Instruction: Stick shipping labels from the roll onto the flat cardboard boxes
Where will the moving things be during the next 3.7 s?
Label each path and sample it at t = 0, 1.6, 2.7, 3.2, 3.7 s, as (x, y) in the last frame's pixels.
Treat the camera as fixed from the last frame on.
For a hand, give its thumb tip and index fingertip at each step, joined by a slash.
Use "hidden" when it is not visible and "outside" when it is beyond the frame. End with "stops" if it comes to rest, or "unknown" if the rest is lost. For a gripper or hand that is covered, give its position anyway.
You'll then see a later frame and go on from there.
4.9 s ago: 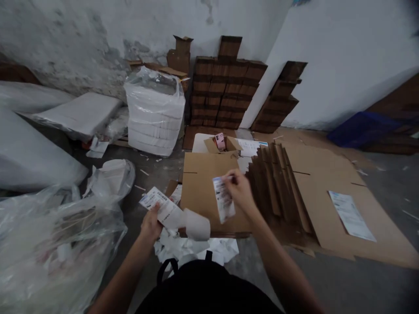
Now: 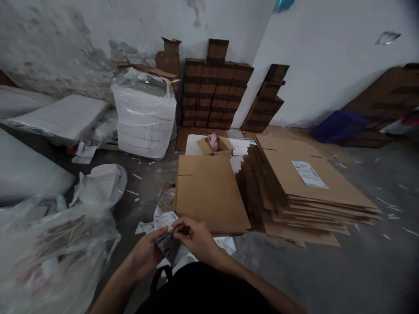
roll of white shipping labels: (168, 239) hidden hidden (165, 218) (194, 213)
flat cardboard box: (209, 194) (270, 171) (317, 178) (317, 178) hidden
flat cardboard box: hidden (205, 195) (205, 195) (222, 184) (330, 179)
white shipping label: hidden hidden (211, 204) (227, 201) (343, 188)
right hand: (176, 238)/(173, 223) (342, 169)/(333, 165) (209, 195)/(210, 185) (262, 188)/(272, 183) (239, 198)/(244, 181)

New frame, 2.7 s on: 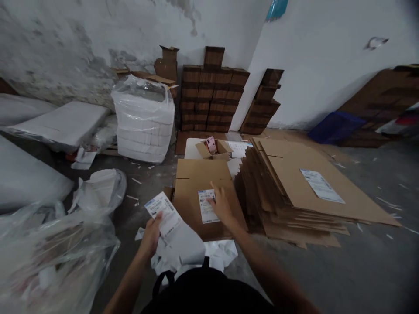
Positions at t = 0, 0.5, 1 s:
roll of white shipping labels: hidden (164, 220) (192, 214)
flat cardboard box: (206, 197) (219, 185) (320, 178)
white shipping label: (209, 206) (225, 202) (333, 186)
right hand: (207, 196)/(208, 186) (258, 188)/(268, 184) (236, 199)/(240, 182)

